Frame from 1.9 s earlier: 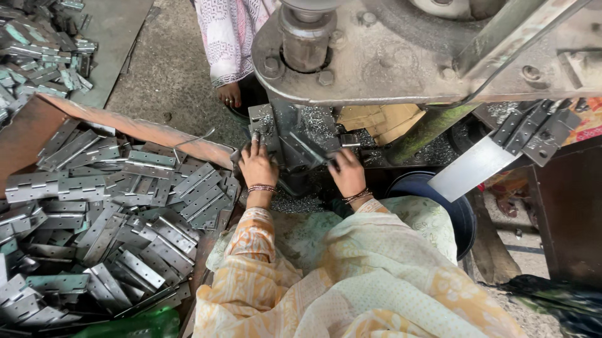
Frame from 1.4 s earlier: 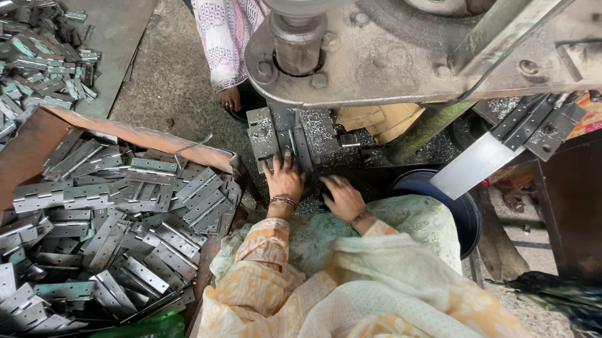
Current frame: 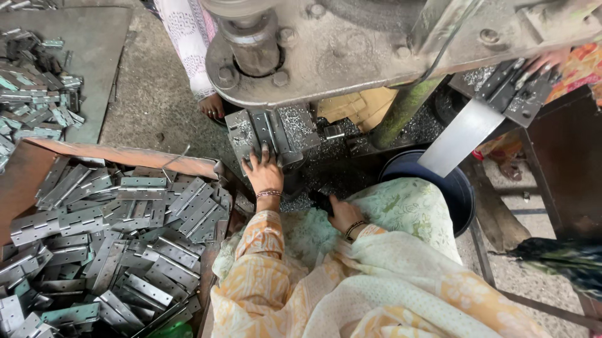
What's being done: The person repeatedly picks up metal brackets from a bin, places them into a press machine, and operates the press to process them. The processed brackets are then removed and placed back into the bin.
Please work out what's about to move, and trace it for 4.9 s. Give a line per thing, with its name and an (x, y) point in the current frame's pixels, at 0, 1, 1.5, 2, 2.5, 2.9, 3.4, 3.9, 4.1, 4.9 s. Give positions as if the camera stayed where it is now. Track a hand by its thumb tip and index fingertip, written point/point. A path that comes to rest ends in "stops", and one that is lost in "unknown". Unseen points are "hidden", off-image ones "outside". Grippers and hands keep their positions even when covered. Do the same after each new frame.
steel hinge bracket: (271, 134) (270, 138) (269, 136) (268, 137) (270, 137) (266, 134) (267, 131) (264, 126) (264, 123) (255, 118)
left hand: (280, 159)/(273, 153) (281, 159)/(274, 155) (276, 157)/(271, 162) (277, 162)/(270, 166) (281, 164)/(274, 162) (282, 164)/(272, 153) (283, 165)/(272, 150) (276, 152)/(264, 140) (275, 155)/(264, 141) (187, 239)/(174, 230)

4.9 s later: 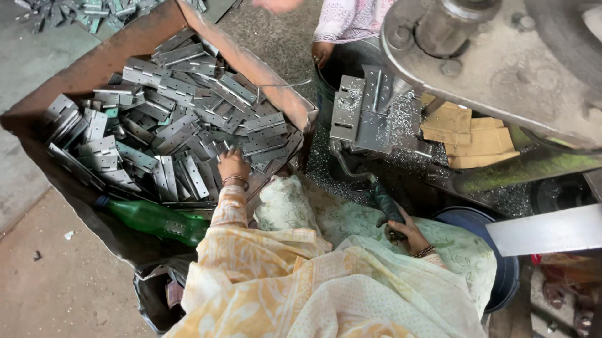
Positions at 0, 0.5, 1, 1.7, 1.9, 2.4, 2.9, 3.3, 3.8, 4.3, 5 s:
steel hinge bracket: hidden (266, 147) (259, 134) (376, 118) (374, 115) (377, 110) (374, 112) (375, 116) (372, 109) (375, 112) (378, 103)
black-gripped machine lever handle: (388, 208) (388, 209) (389, 216) (393, 216) (387, 215) (376, 205) (375, 205) (375, 206) (374, 205) (379, 202) (378, 202)
left hand: (249, 159)/(242, 145) (266, 159)/(269, 150) (255, 142)/(247, 127) (358, 158)/(378, 145) (357, 151)/(377, 141) (368, 154)/(376, 136) (365, 153)/(373, 146) (370, 150)/(368, 133) (371, 135)/(364, 122) (369, 148)/(366, 127) (367, 142)/(368, 120)
right hand: (391, 222)/(389, 201) (392, 218)/(384, 197) (390, 219)/(385, 197) (390, 220)/(388, 199) (378, 222)/(389, 200) stops

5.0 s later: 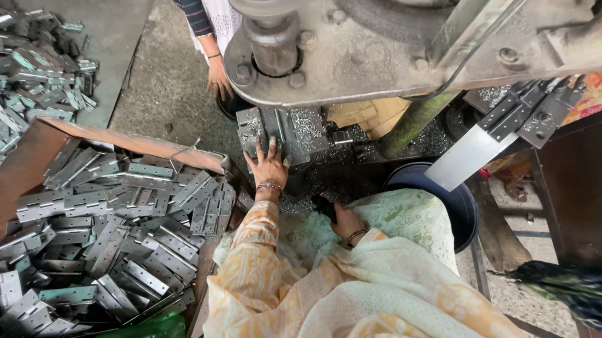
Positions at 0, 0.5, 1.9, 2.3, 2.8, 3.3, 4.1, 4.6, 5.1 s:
steel hinge bracket: (277, 128) (279, 133) (284, 150) (306, 162) (285, 149) (284, 143) stops
left hand: (287, 163)/(278, 145) (284, 153)/(275, 138) (287, 175)/(286, 166) (277, 164)/(276, 157) (290, 177)/(283, 160) (294, 174)/(285, 158) (292, 174)/(285, 161) (295, 169)/(288, 162) (294, 169)/(287, 159)
right hand: (333, 223)/(336, 206) (335, 229)/(338, 213) (330, 212)/(335, 190) (317, 170)/(322, 160) (306, 189)/(299, 169) (339, 228)/(340, 205) (335, 225)/(341, 209) stops

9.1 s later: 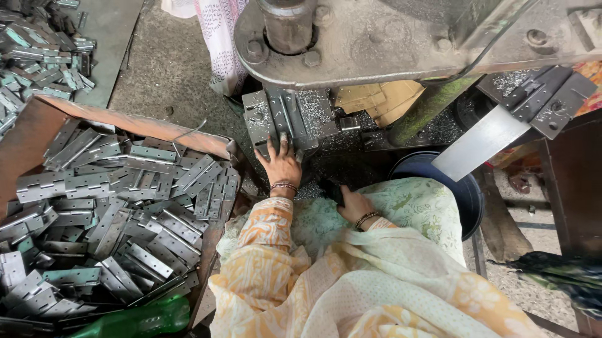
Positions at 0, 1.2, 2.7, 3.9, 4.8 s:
steel hinge bracket: (286, 116) (280, 113) (279, 107) (270, 100) (270, 100)
steel hinge bracket: hidden hidden hidden (164, 223) (176, 210)
left hand: (300, 152)/(289, 139) (289, 141)/(278, 129) (286, 138)/(274, 124) (185, 230)/(166, 223) (168, 210)/(149, 206)
right hand: (340, 207)/(344, 192) (337, 214)/(342, 197) (338, 211)/(340, 194) (341, 204)/(331, 188) (338, 210)/(330, 192)

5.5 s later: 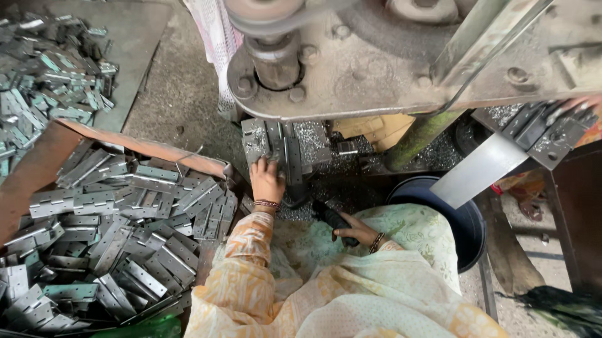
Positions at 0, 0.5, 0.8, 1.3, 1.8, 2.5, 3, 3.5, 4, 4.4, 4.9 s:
steel hinge bracket: (286, 158) (285, 158) (283, 154) (280, 152) (281, 143) (281, 142) (279, 138) (280, 140) (279, 135) (279, 135) (277, 129)
black-gripped machine lever handle: (336, 223) (328, 217) (324, 216) (323, 220) (323, 221) (324, 215) (327, 215) (325, 222) (323, 216) (325, 222) (326, 213)
left hand: (282, 176)/(275, 159) (288, 188)/(284, 174) (283, 184)/(282, 167) (289, 181)/(279, 165) (287, 167)/(279, 158) (286, 167)/(280, 173) (290, 172)/(280, 159) (290, 169)/(280, 155) (289, 163)/(280, 151) (285, 158)/(277, 146) (285, 152)/(275, 140)

